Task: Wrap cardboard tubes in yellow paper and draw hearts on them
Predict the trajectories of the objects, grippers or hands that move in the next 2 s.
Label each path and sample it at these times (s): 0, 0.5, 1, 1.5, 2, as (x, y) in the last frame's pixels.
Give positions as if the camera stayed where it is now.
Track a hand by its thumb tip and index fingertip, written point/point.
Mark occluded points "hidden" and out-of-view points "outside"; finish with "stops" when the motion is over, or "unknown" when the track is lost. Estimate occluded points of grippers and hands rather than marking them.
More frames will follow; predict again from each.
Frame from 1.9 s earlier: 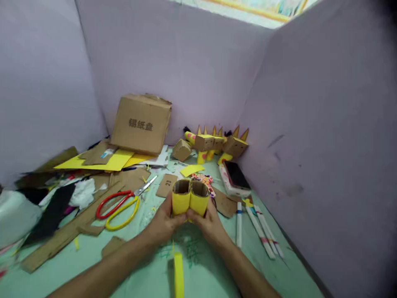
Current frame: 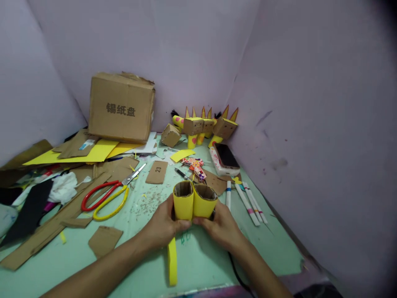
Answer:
yellow-wrapped cardboard tube: (184, 202) (198, 221) (197, 220) (194, 218) (187, 216)
yellow-wrapped cardboard tube: (204, 202) (222, 223) (219, 220) (214, 218) (212, 218)
left hand: (192, 224)/(191, 201) (202, 244)/(208, 216) (200, 244)/(205, 216) (203, 239)/(204, 224) (196, 234)/(195, 223)
right hand: (194, 218)/(194, 198) (212, 235)/(208, 214) (211, 236)/(206, 218) (213, 238)/(206, 217) (214, 238)/(209, 217)

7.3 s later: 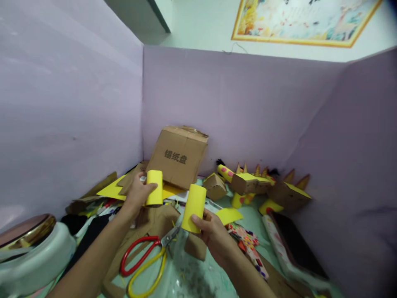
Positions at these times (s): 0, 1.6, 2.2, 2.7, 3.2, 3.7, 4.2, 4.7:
yellow-wrapped cardboard tube: hidden (178, 239) (139, 215) stops
yellow-wrapped cardboard tube: (194, 209) (221, 261) (234, 255) (255, 249) (228, 267) (221, 293) (223, 288) (225, 274)
small yellow paper rectangle: (228, 216) (228, 216) (228, 216) (229, 215) (229, 236) (220, 263) (226, 266) (227, 261)
right hand: (190, 215)/(187, 209) (217, 271)/(216, 252) (233, 264)/(232, 249) (254, 255)/(247, 237) (227, 267)/(225, 246) (219, 291)/(215, 266) (239, 264)/(216, 257) (240, 260)/(223, 254)

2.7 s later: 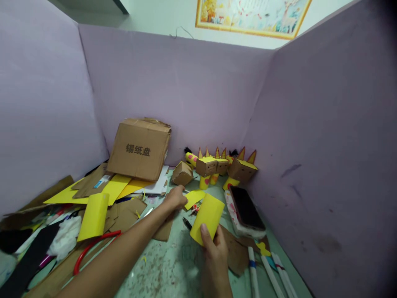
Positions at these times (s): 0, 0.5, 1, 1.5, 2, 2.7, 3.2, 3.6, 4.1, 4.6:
yellow-wrapped cardboard tube: (207, 220) (182, 241) (171, 264) (170, 259) (175, 247) (172, 248) (175, 242) (173, 246) (181, 237) (169, 245)
small yellow paper rectangle: (194, 198) (172, 214) (170, 239) (173, 240) (175, 236) (180, 241) (184, 237) (182, 243) (188, 241) hidden
left hand: (189, 195)/(186, 191) (153, 207)/(144, 217) (152, 233)/(145, 245) (154, 233)/(150, 246) (168, 226)/(159, 236) (167, 242)/(168, 232) (163, 241)/(168, 230) (162, 245)/(167, 233) (161, 237)/(169, 215) (179, 266)/(176, 238)
right hand: (203, 226)/(203, 213) (179, 241)/(182, 224) (169, 263)/(169, 243) (184, 236)/(169, 235) (188, 232)/(177, 231) (174, 251)/(172, 254) (179, 246)/(192, 233) (177, 246)/(187, 226) (184, 236)/(186, 227) (171, 253)/(170, 241)

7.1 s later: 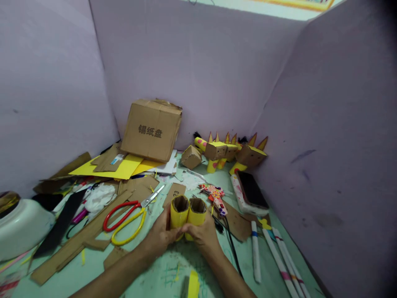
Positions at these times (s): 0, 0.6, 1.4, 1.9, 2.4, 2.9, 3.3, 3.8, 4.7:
yellow-wrapped cardboard tube: (179, 214) (176, 219) (177, 217) (176, 217) (177, 219) (181, 224) (179, 220) (179, 220) (175, 211)
yellow-wrapped cardboard tube: (196, 216) (194, 220) (194, 217) (193, 218) (193, 219) (199, 226) (199, 224) (196, 217) (193, 213)
left hand: (189, 227)/(187, 202) (192, 240)/(185, 214) (190, 241)/(187, 215) (189, 241)/(186, 214) (188, 243)/(188, 214) (186, 238)/(192, 215) (184, 236)/(188, 209) (183, 237)/(190, 208) (177, 225)/(184, 199)
right hand: (179, 224)/(190, 205) (173, 237)/(188, 212) (173, 236)/(188, 210) (173, 236)/(187, 210) (173, 236)/(187, 211) (196, 217)/(182, 211) (187, 238)/(183, 215) (185, 230)/(191, 206) (191, 219)/(194, 202)

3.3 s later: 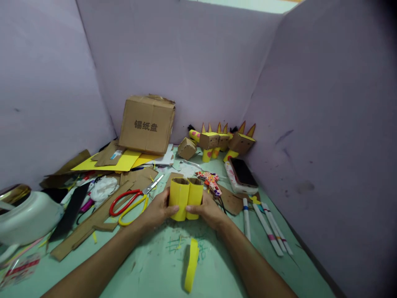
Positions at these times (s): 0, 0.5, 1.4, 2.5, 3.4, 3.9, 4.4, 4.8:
yellow-wrapped cardboard tube: (178, 199) (178, 197) (174, 191) (172, 189) (129, 183) stops
yellow-wrapped cardboard tube: (195, 199) (193, 196) (190, 192) (193, 191) (188, 199) (184, 204) (186, 201) (182, 199)
small yellow paper rectangle: hidden hidden hidden hidden hidden (169, 191) (153, 172) (153, 172)
left hand: (183, 208)/(186, 190) (182, 208)/(187, 188) (176, 200)/(181, 182) (173, 198)/(173, 178) (179, 207)/(179, 191) (166, 184)/(168, 202) (162, 182)/(162, 180) (182, 211)/(184, 192)
right hand: (185, 209)/(181, 194) (184, 206)/(188, 188) (188, 197)/(191, 184) (195, 193)/(193, 182) unknown

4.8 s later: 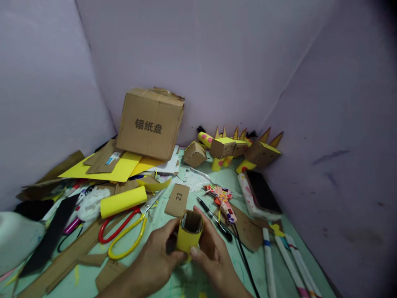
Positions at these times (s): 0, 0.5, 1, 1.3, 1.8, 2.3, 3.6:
yellow-wrapped cardboard tube: (123, 201) (128, 202) (152, 211) (166, 216) (176, 223) (176, 227) (178, 228)
yellow-wrapped cardboard tube: (189, 234) (191, 237) (192, 230) (201, 223) (199, 228) stops
left hand: (188, 253)/(192, 221) (138, 212)/(148, 193) unknown
right hand: (192, 253)/(193, 210) (183, 264)/(188, 214) (185, 250)/(186, 223) (195, 244)/(194, 217) (195, 257)/(190, 222) (223, 255)/(205, 222) (198, 247)/(193, 223)

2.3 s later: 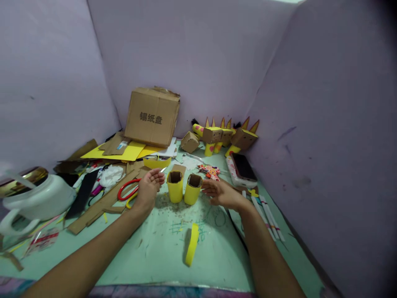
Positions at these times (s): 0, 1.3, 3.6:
yellow-wrapped cardboard tube: (176, 187) (177, 183) (164, 187)
yellow-wrapped cardboard tube: (193, 189) (191, 182) (184, 185)
left hand: (163, 182)/(160, 171) (179, 192)/(182, 180) (110, 152)/(113, 152)
right hand: (210, 204)/(198, 185) (190, 190)/(188, 181) (171, 164)/(170, 167)

